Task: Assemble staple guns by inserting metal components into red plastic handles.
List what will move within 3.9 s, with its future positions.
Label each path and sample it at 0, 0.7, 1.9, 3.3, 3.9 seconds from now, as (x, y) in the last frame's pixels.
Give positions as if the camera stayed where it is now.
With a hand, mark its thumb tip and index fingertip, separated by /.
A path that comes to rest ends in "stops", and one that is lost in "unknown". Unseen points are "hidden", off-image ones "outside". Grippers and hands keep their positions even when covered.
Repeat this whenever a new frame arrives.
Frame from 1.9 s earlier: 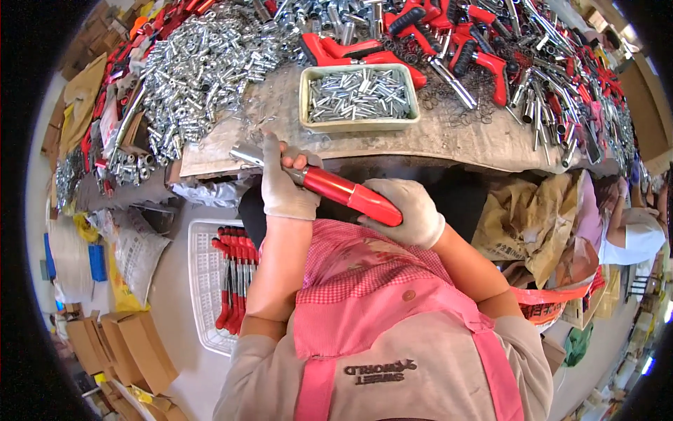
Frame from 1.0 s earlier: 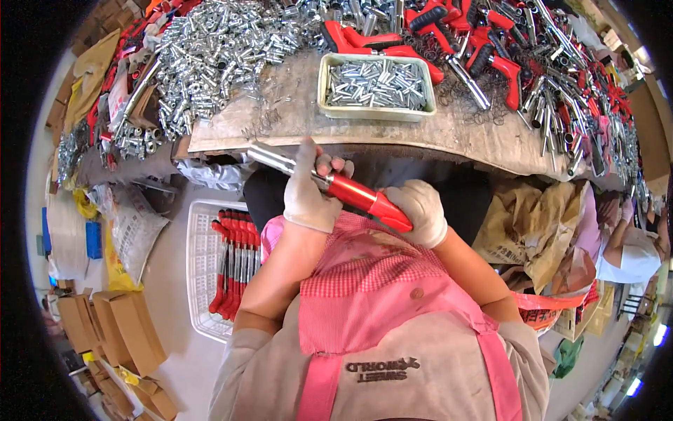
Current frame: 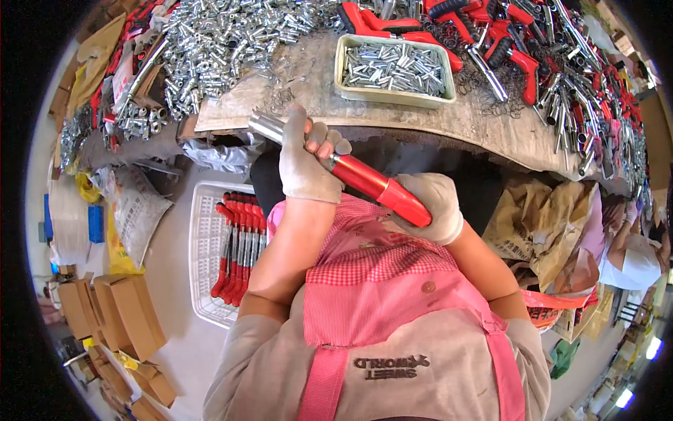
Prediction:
red pistol-grip handle: (407, 204) (380, 192) (282, 163) (267, 152) (273, 160)
steel barrel tube: (289, 137) (266, 121) (363, 126) (325, 112) (334, 113)
red metal sleeve: (359, 176) (332, 165) hidden hidden hidden
small steel nozzle: hidden hidden (380, 74) (344, 80) (354, 75)
left hand: (298, 108)/(303, 130) (278, 104)/(292, 123) (360, 140)/(366, 136) (322, 126)/(329, 128) (330, 120)/(342, 123)
right hand: (392, 215)/(393, 188) (360, 216)/(360, 174) (399, 73)/(386, 64) outside (376, 36)/(360, 23)

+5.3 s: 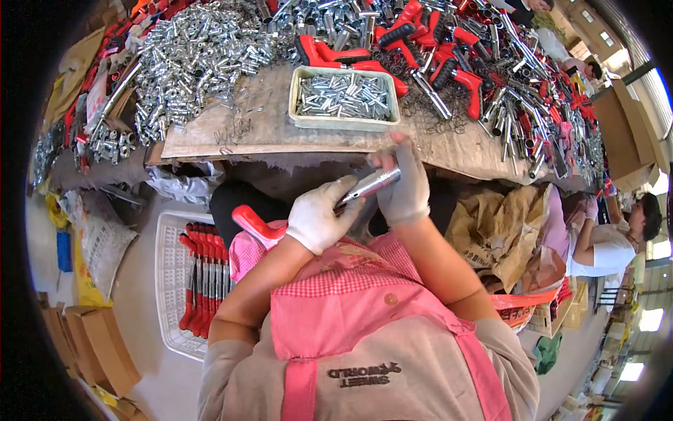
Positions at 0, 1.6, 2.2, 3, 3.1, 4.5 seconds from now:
red pistol-grip handle: (258, 225) (323, 248) hidden hidden hidden hidden
left hand: (356, 201)/(352, 181) (325, 247)/(323, 249) (339, 215)/(335, 223) (331, 209)/(336, 217) (331, 209)/(336, 217) (334, 207)/(329, 215)
right hand: (382, 150)/(381, 139) (328, 247)/(330, 236) (344, 245)/(347, 239) (347, 240)/(347, 235) stops

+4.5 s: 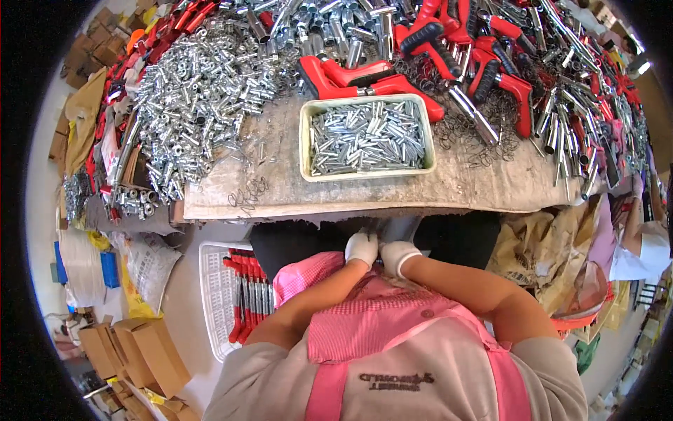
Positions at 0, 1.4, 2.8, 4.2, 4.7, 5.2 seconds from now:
red pistol-grip handle: hidden (438, 240) (436, 225) (404, 291) (412, 272) (405, 258)
steel barrel tube: hidden (358, 260) (329, 250) (280, 242) (289, 237) (295, 234)
red metal sleeve: hidden (394, 276) (361, 244) (349, 261) (356, 245) (370, 248)
left hand: (375, 232)/(371, 237) (385, 268)/(382, 249) (356, 251)/(354, 235) (319, 237)/(324, 237) (327, 230)/(333, 223) (332, 235)/(343, 228)
right hand: (387, 267)/(387, 259) (466, 215)/(410, 212) (443, 278)/(426, 215) (407, 262)/(379, 279) (412, 248)/(394, 271) (390, 279)/(401, 244)

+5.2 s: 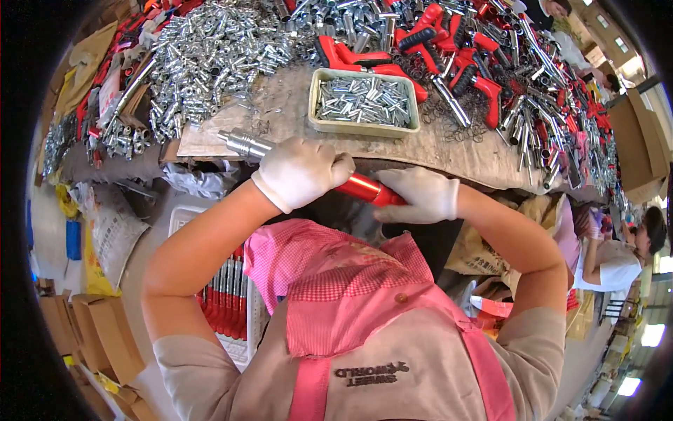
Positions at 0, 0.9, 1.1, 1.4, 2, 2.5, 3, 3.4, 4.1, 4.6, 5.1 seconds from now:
red pistol-grip handle: (391, 197) (391, 125) (402, 156) (407, 189) (400, 177) (370, 107) (251, 94) (341, 167) (375, 232) (372, 219) (396, 182)
steel barrel tube: (294, 165) (310, 204) (306, 176) (288, 132) (294, 115) (277, 168) (268, 194) (276, 217) (270, 176) (272, 178) (297, 210)
red metal sleeve: (360, 186) (357, 171) (346, 165) (357, 161) (365, 162) (308, 147) (266, 150) (302, 199) (339, 213) (340, 211) (341, 206)
small steel nozzle: (224, 136) (269, 239) (259, 217) (242, 176) (212, 70) hidden hidden hidden (193, 135) (195, 143) (232, 197)
grooved steel end cap: (245, 145) (281, 228) (264, 184) (241, 109) (234, 81) (254, 176) (269, 224) (254, 205) (216, 148) (217, 153) (245, 197)
left hand: (328, 169)/(340, 163) (357, 209)/(346, 199) (334, 181)/(340, 157) (324, 138)/(337, 130) (331, 127)/(347, 125) (319, 165)/(305, 138) (285, 164)/(278, 171) (315, 218)/(306, 200) (310, 172)/(314, 183) (307, 185)/(313, 181) (327, 229)/(328, 200)
right hand: (377, 215)/(385, 191) (393, 153)/(383, 142) (406, 165)/(389, 141) (416, 197)/(379, 184) (370, 194)/(373, 169) (414, 152)/(419, 104) (378, 195)/(377, 186) (374, 173)/(340, 170) (346, 238)/(359, 224) (350, 237)/(365, 219) (371, 223)/(373, 193)

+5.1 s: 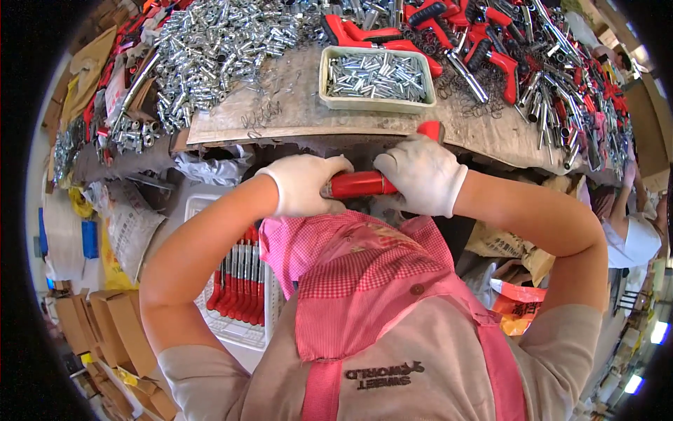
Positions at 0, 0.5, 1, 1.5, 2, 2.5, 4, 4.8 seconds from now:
red pistol-grip handle: (412, 158) (213, 113) (287, 109) (291, 176) (240, 202) hidden (243, 203) (412, 34)
steel barrel tube: (310, 191) (266, 188) (293, 196) (297, 203) (290, 188) (221, 243) (265, 204) (331, 121)
red metal sleeve: (355, 185) (239, 170) (284, 162) (285, 158) (284, 163) (191, 214) hidden (275, 45)
small steel nozzle: (242, 182) (274, 215) (296, 237) (301, 237) hidden hidden hidden (373, 185)
grooved steel end cap: (255, 181) (279, 209) (296, 228) (301, 227) hidden hidden hidden (361, 168)
left hand: (342, 209)/(342, 179) (267, 154)/(264, 161) (305, 167)/(296, 168) (306, 176)/(302, 181) (308, 169)/(298, 160) (220, 210)/(217, 213) (245, 219)/(232, 203) (310, 65)/(314, 72)
right hand: (388, 202)/(388, 170) (393, 141)/(393, 114) (387, 200)/(384, 192) (356, 177)/(349, 156) (319, 167)/(315, 164) (353, 153)/(346, 148) (264, 221)/(251, 198) (388, 128)/(380, 114)

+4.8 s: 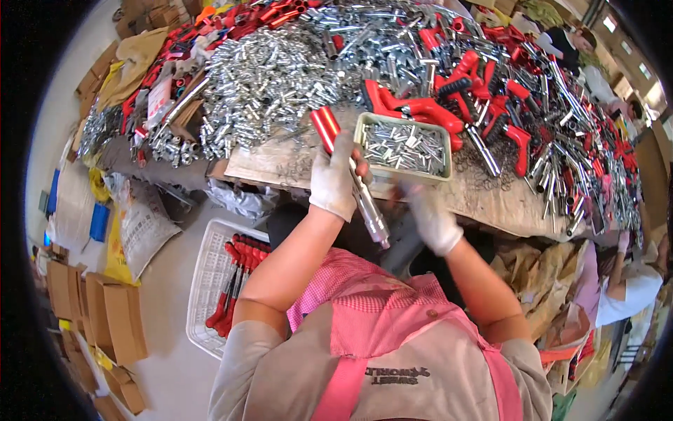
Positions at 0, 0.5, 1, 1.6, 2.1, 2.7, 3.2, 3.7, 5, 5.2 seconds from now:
steel barrel tube: (357, 185) (369, 183) (373, 179) (371, 142) (418, 170) (430, 154) (453, 141) (490, 139) stops
red metal sleeve: (326, 126) (340, 132) (352, 134) (345, 109) (480, 140) (511, 142) stops
grooved steel end cap: (376, 228) (397, 220) (401, 212) (476, 157) hidden hidden hidden hidden hidden hidden
steel inner piston rod: hidden hidden hidden hidden hidden hidden (408, 178) (430, 171) (423, 196) (427, 220)
left hand: (346, 133)/(348, 138) (339, 134)/(338, 143) (340, 137)/(338, 144) (346, 112)/(352, 115) (432, 158)/(434, 166) (408, 151)/(427, 159) (407, 161)/(416, 171) (418, 181)/(420, 177) (417, 209)/(423, 199) (419, 231)/(423, 222)
right hand: (404, 196)/(399, 182) (392, 223)/(401, 198) (403, 216)/(411, 193) (465, 159)/(474, 146) (483, 122)/(474, 118) (462, 129)/(450, 122) (476, 121)/(471, 115) (452, 150)/(435, 147) (444, 181)/(438, 171) (500, 161)/(498, 155)

